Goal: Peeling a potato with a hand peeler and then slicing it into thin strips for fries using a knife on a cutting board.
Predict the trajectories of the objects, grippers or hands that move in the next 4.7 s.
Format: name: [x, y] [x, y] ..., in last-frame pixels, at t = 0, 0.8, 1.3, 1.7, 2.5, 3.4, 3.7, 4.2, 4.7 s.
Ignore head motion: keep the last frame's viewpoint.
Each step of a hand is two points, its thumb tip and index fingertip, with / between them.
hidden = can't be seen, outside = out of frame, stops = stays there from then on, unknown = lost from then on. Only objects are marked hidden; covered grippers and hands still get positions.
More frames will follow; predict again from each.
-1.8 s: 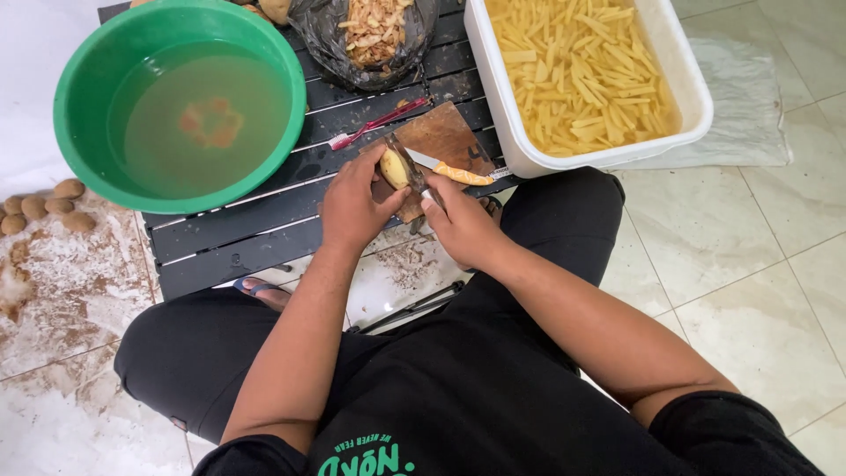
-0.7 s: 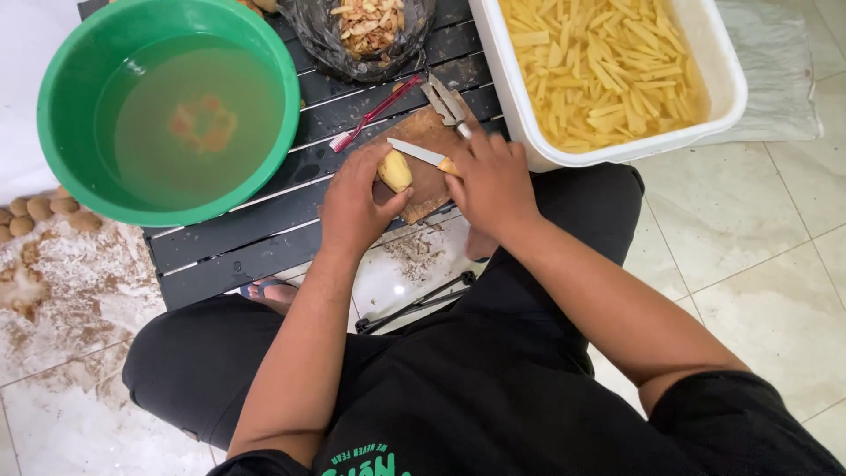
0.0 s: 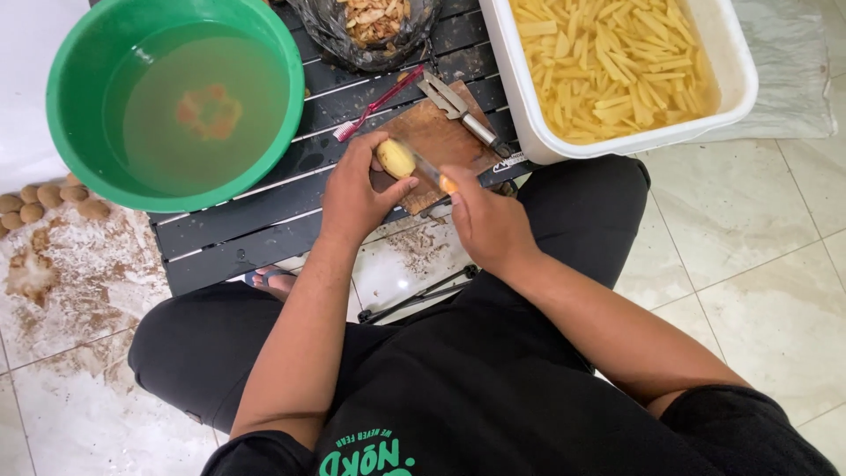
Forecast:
orange-handled knife: [440, 180] [435, 189] [430, 187] [432, 183] [419, 177] [417, 178] [419, 187] [439, 199] [482, 152]
left hand: [422, 184]/[388, 132] [421, 185]/[387, 134] [420, 183]/[389, 132] [420, 185]/[387, 133] [404, 183]/[379, 126] [396, 171]/[376, 140] [394, 172]/[379, 143] [403, 179]/[397, 144] [431, 176]/[421, 130]
right hand: [457, 199]/[445, 174] [451, 212]/[437, 178] [455, 218]/[439, 186] [455, 210]/[441, 177] [432, 207]/[421, 178] [431, 203]/[407, 174] [424, 205]/[410, 179] [460, 217]/[447, 192] [483, 173]/[487, 146]

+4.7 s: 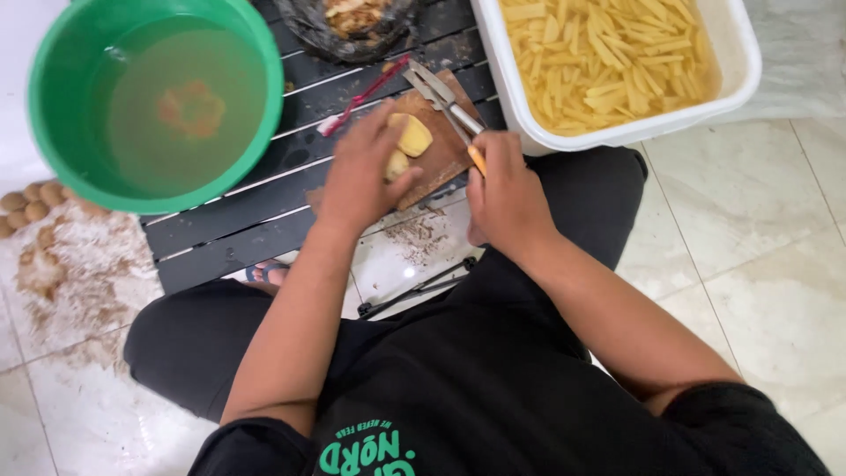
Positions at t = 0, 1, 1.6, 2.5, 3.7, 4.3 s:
metal hand peeler: [444, 100] [384, 82] [394, 78] stops
orange-handled knife: [469, 147] [412, 78] [429, 115] [431, 168] [430, 179] [441, 171]
wooden cutting board: [420, 143] [400, 147] [405, 146] [417, 140] stops
peeled potato: [395, 164] [375, 158] [353, 137] [374, 154] [371, 173] [376, 158]
left hand: [418, 172]/[406, 125] [396, 177]/[374, 117] [346, 133]/[351, 122] [380, 174]/[367, 140] [376, 197]/[368, 155] [378, 177]/[380, 157]
right hand: [470, 168]/[473, 141] [431, 90]/[425, 76] [411, 134]/[420, 115] [452, 192]/[430, 156] [440, 201]/[422, 164] [458, 189]/[437, 160]

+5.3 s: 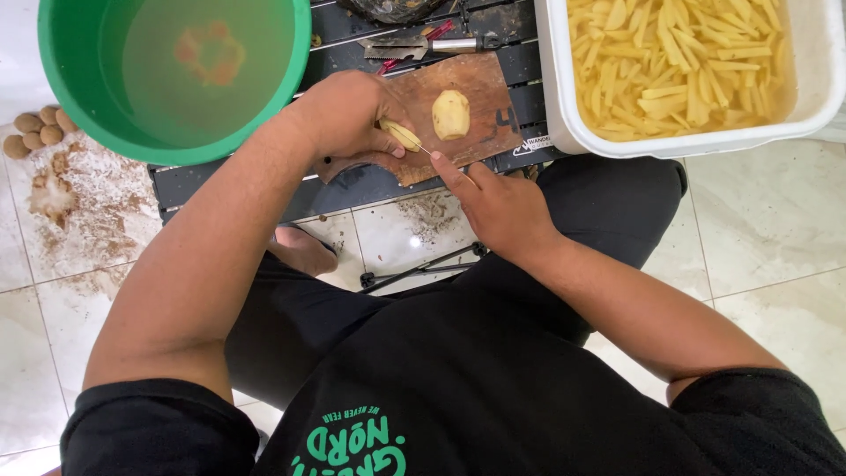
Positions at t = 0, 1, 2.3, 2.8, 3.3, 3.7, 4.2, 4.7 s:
orange-handled knife: [430, 155] [427, 149] [427, 171] [482, 197] [440, 185] [453, 161] [426, 158] [420, 151]
peeled potato: [399, 134] [398, 132] [403, 133] [405, 135] [372, 138] [402, 134] stops
flat potato slice: hidden hidden hidden hidden [405, 136] [428, 110] stops
left hand: [399, 153]/[413, 140] [398, 151]/[411, 135] [403, 144]/[410, 126] [397, 156]/[400, 114] [378, 167]/[371, 120] [407, 153]/[405, 115] [408, 152]/[402, 117] [405, 148]/[398, 118]
right hand: [466, 192]/[438, 158] [451, 176]/[413, 143] [440, 191]/[426, 162] [505, 208]/[483, 186] [459, 211]/[449, 178] [470, 196]/[461, 150] [447, 206]/[433, 153] [445, 204]/[422, 156]

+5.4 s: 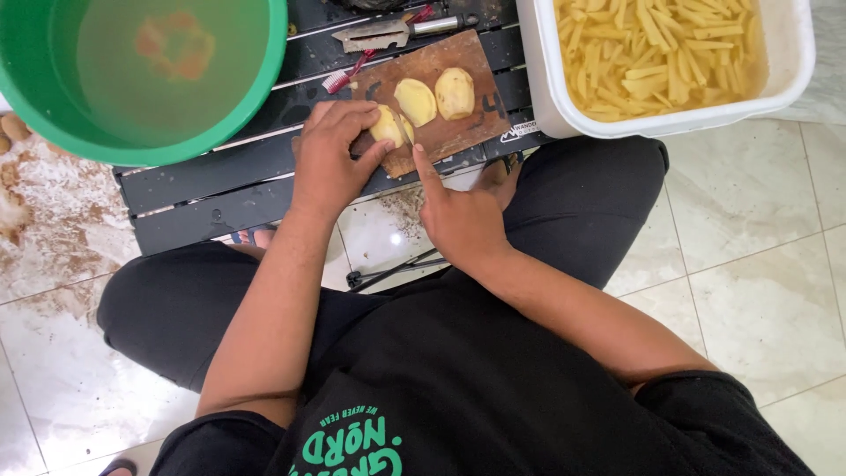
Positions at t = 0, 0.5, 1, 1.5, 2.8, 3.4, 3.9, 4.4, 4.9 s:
orange-handled knife: [410, 140] [396, 135] [402, 137] [397, 139] [401, 158] [401, 141] [419, 146] [468, 128] [460, 125]
peeled potato: [389, 127] [384, 126] [384, 135] [380, 136] [378, 141] [379, 140] [408, 143] [432, 140] [432, 140]
flat potato slice: [415, 102] [415, 102] [415, 102] [415, 102] [415, 102] [415, 102] [415, 102] [418, 105] [392, 110]
left hand: [390, 145]/[378, 117] [388, 143]/[379, 118] [386, 144]/[376, 120] [385, 141]/[375, 120] [384, 142]/[374, 126] [384, 140]/[377, 120] [399, 142]/[391, 120] [398, 119]/[420, 93] [408, 126]/[395, 94]
right hand: [432, 197]/[417, 145] [414, 194]/[399, 141] [426, 198]/[415, 140] [420, 201]/[405, 145] [408, 204]/[399, 178] [418, 194]/[405, 140] [428, 179]/[414, 131] [481, 151]/[470, 106] [470, 148]/[466, 105]

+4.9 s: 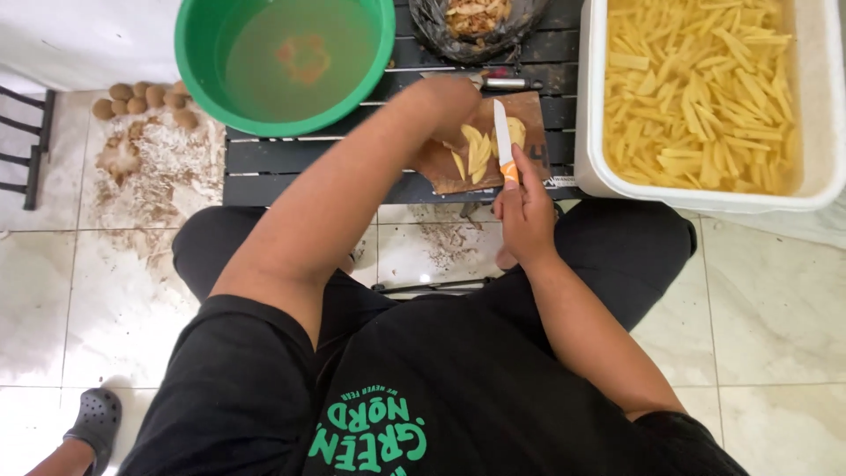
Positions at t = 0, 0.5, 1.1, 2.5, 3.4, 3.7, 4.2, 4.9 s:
orange-handled knife: [506, 160] [470, 176] [463, 165] [460, 155] [458, 160] [447, 144] [442, 155] [444, 140]
flat potato slice: [452, 137] [428, 135] [442, 141] stops
left hand: [462, 155]/[458, 127] [426, 140]/[423, 117] [445, 165]/[435, 122] [440, 156]/[436, 133] [438, 151]/[434, 132] [435, 151]/[433, 136] stops
right hand: [510, 180]/[515, 145] [473, 211]/[470, 172] [472, 209]/[472, 170] [469, 203]/[471, 160] [471, 210]/[472, 167] [453, 184]/[455, 146] [448, 218]/[447, 170] [444, 180]/[451, 144]

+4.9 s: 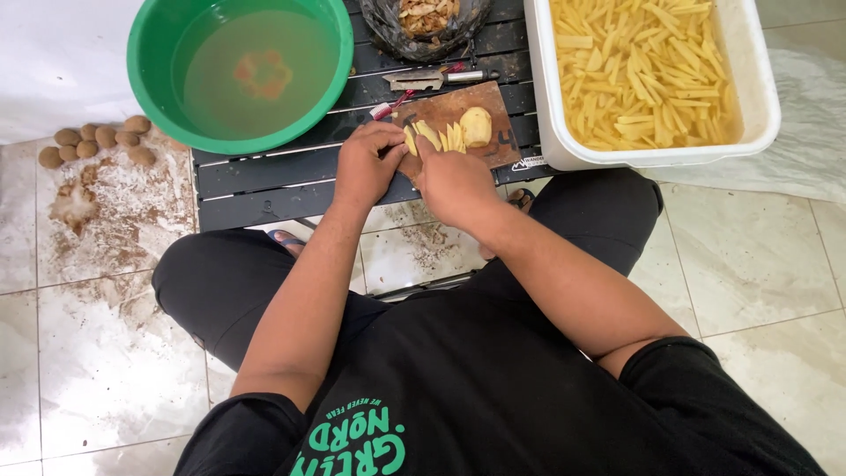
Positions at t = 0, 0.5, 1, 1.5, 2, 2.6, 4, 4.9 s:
orange-handled knife: [418, 138] [413, 149] [496, 186] [516, 182] [503, 147] [513, 138] [650, 73] [678, 79]
wooden cutting board: [452, 135] [452, 135] [452, 135] [452, 135] [447, 136] [443, 138] [612, 34] [477, 85]
peeled potato: [453, 138] [453, 138] [453, 138] [453, 138] [453, 138] [453, 138] [674, 30] hidden
peeled potato half: [476, 127] [476, 127] [476, 127] [482, 93] [376, 163] [373, 166] [540, 45] [381, 135]
flat potato slice: [420, 136] [424, 138] [434, 141] [434, 141] [434, 141] [434, 141] [643, 4] hidden
left hand: [408, 144]/[406, 136] [407, 144]/[406, 136] [418, 133]/[418, 121] [504, 124]/[479, 76] [387, 184]/[366, 143] [389, 180]/[368, 152] [549, 65]/[535, 23] [409, 147]/[383, 131]
right hand: [424, 177]/[425, 141] [423, 208]/[421, 160] [504, 216]/[495, 171] [524, 205]/[522, 169] [508, 171]/[500, 161] [510, 156]/[503, 150] [667, 88]/[653, 80] [693, 83]/[694, 100]

